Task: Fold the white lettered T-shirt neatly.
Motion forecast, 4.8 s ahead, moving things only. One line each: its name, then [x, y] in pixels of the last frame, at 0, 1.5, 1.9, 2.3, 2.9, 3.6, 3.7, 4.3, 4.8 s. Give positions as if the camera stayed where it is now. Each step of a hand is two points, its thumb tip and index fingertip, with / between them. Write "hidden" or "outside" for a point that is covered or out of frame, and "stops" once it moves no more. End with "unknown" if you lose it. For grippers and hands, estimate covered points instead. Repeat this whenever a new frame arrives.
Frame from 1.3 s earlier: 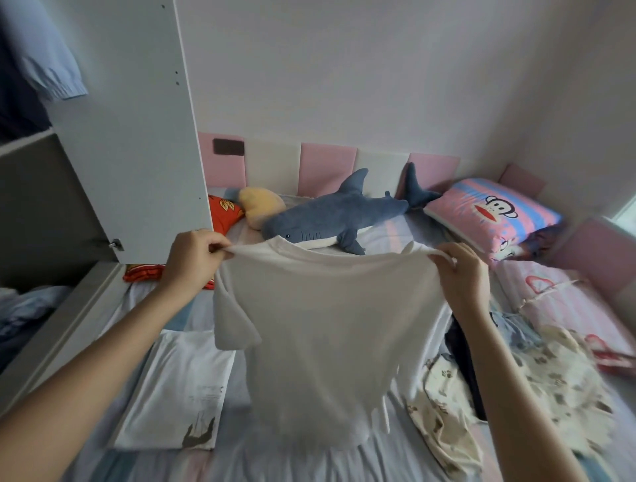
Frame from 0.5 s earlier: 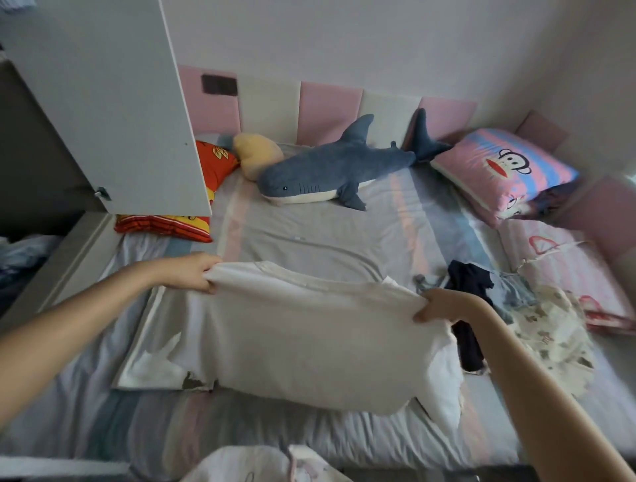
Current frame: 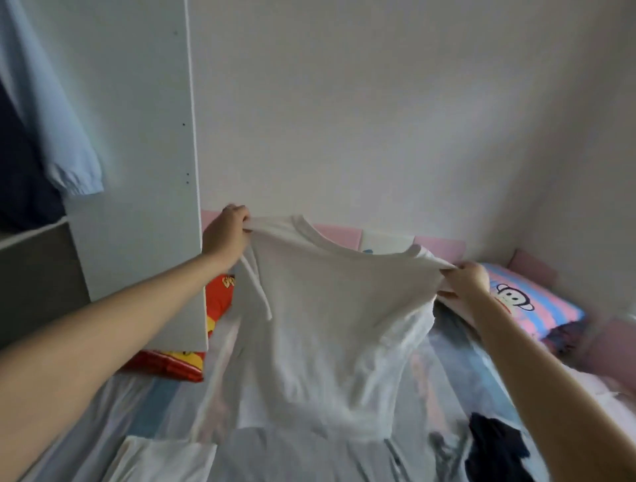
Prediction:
white Calvin Klein lettered T-shirt: [326, 328] outside outside outside [306, 472] [308, 471] [309, 471] [309, 467] [307, 464]
left hand: [241, 228]/[245, 228] outside outside [290, 446]/[289, 418] [296, 408]/[293, 387] stops
right hand: [445, 274]/[446, 277] outside outside [315, 451]/[323, 431] [347, 396]/[350, 396] [385, 398]/[389, 398] [384, 399]/[388, 398] [375, 407]/[383, 396] [358, 402]/[367, 391]

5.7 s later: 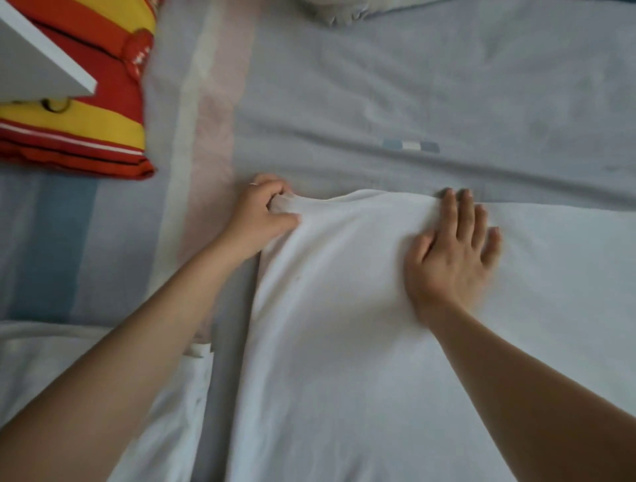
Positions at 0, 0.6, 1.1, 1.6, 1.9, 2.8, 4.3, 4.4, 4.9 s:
white Calvin Klein lettered T-shirt: [417, 378] [406, 366] [407, 371] [408, 378] [419, 386] [445, 455] outside outside outside
left hand: [303, 220]/[299, 206] [256, 204]/[244, 177] [244, 187]/[245, 181] [313, 270]/[313, 213] [315, 238]/[307, 182] outside outside outside outside
right hand: [429, 237]/[456, 192] [427, 236]/[453, 192] [427, 236]/[453, 191] [425, 235]/[450, 191] [421, 230]/[446, 188] outside outside outside outside

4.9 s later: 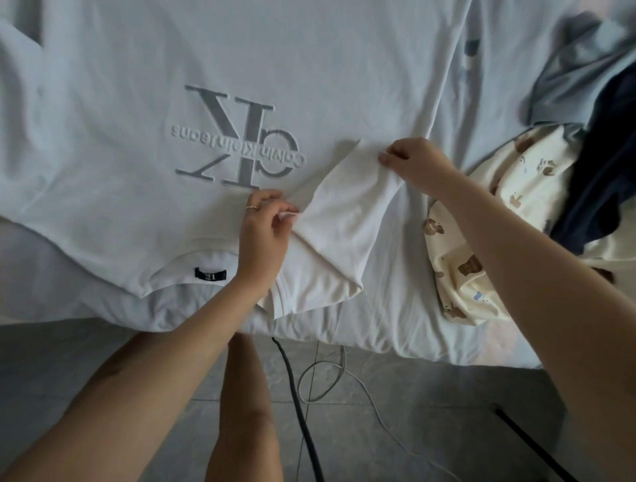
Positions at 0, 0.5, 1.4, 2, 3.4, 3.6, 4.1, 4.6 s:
white Calvin Klein lettered T-shirt: [248, 79] [248, 78] [253, 85] [250, 79] [253, 96] [251, 80] [231, 58] [196, 33]
left hand: [290, 217]/[292, 212] [282, 204]/[272, 201] [348, 268]/[321, 189] [326, 202]/[315, 162] [334, 253]/[304, 172] [328, 246]/[309, 170] [118, 181]/[77, 133] outside
right hand: [381, 154]/[386, 167] [366, 138]/[362, 134] [359, 146]/[370, 111] [374, 156]/[368, 147] [346, 169]/[371, 130] [323, 234]/[333, 197] [256, 249]/[272, 213] [65, 218]/[77, 171]

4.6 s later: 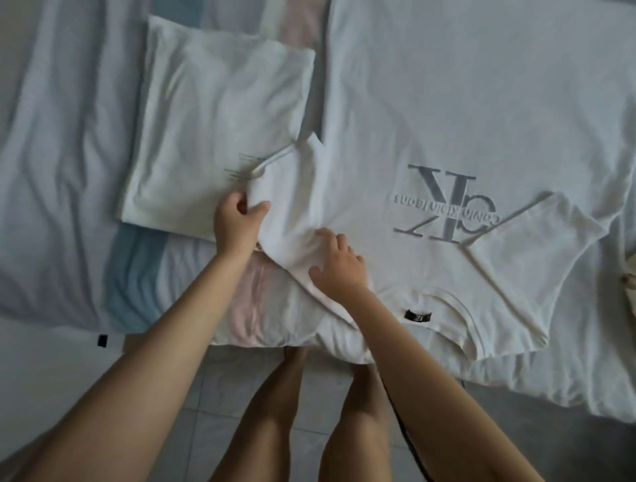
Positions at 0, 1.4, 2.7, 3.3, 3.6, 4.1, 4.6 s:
white Calvin Klein lettered T-shirt: [467, 139] [467, 152] [465, 164] [466, 172] [468, 175] [470, 259] [453, 208]
left hand: [265, 202]/[252, 205] [353, 161]/[354, 159] [325, 315]/[352, 266] [322, 277]/[349, 263] [320, 266]/[348, 271] [321, 360]/[325, 362] [361, 132]/[354, 137]
right hand: [316, 267]/[320, 231] [399, 235]/[396, 238] [450, 350]/[456, 313] [537, 334]/[508, 295] [557, 319]/[518, 306] [552, 399]/[523, 396] [619, 205]/[613, 208]

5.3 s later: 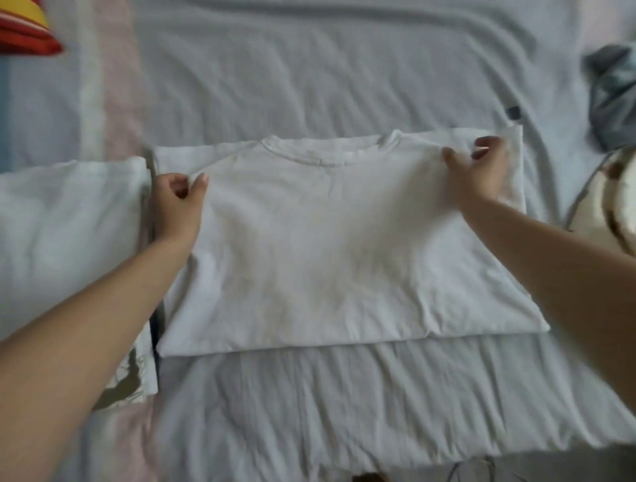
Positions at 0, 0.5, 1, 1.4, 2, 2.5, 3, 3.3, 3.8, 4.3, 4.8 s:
white Calvin Klein lettered T-shirt: [343, 244] [334, 236] [322, 248] [325, 252] [233, 254] [237, 253] [220, 184] outside [265, 210] [280, 321] [256, 333]
left hand: [203, 175]/[189, 178] [194, 333]/[175, 333] [173, 331]/[168, 346] [170, 344]/[147, 350] [165, 333]/[179, 348] [157, 353]/[152, 369] [78, 131]/[69, 138] outside [171, 274]/[160, 281] [185, 409]/[183, 406] [191, 415]/[176, 422]
right hand: [451, 145]/[475, 144] [512, 307]/[511, 318] [498, 321]/[508, 328] [505, 309]/[505, 312] [176, 364]/[163, 324] [352, 347]/[334, 302] [356, 173]/[318, 129] outside [376, 301]/[354, 298] [354, 406]/[366, 416] [206, 231]/[210, 216]

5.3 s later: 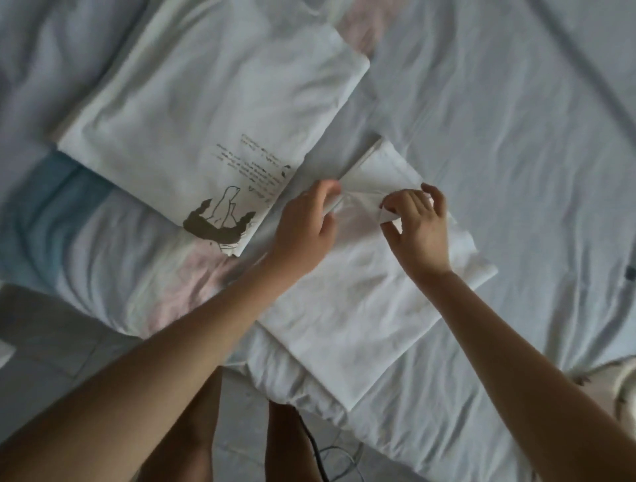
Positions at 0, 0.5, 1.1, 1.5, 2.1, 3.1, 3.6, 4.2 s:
white Calvin Klein lettered T-shirt: [363, 278] [359, 274] [358, 276] [355, 272] [363, 266] [365, 270] [381, 266] [379, 275]
left hand: [330, 217]/[339, 190] [354, 181]/[346, 165] [284, 232]/[274, 230] [255, 264]/[248, 265] [287, 302]/[277, 261] [397, 221]/[415, 180] [335, 282]/[349, 243] [287, 297]/[278, 288]
right hand: [393, 217]/[390, 208] [377, 148]/[385, 148] [381, 140]/[388, 151] [383, 136]/[387, 149] [394, 184]/[399, 150] [413, 250]/[425, 216] [358, 319]/[375, 283] [361, 363]/[385, 357]

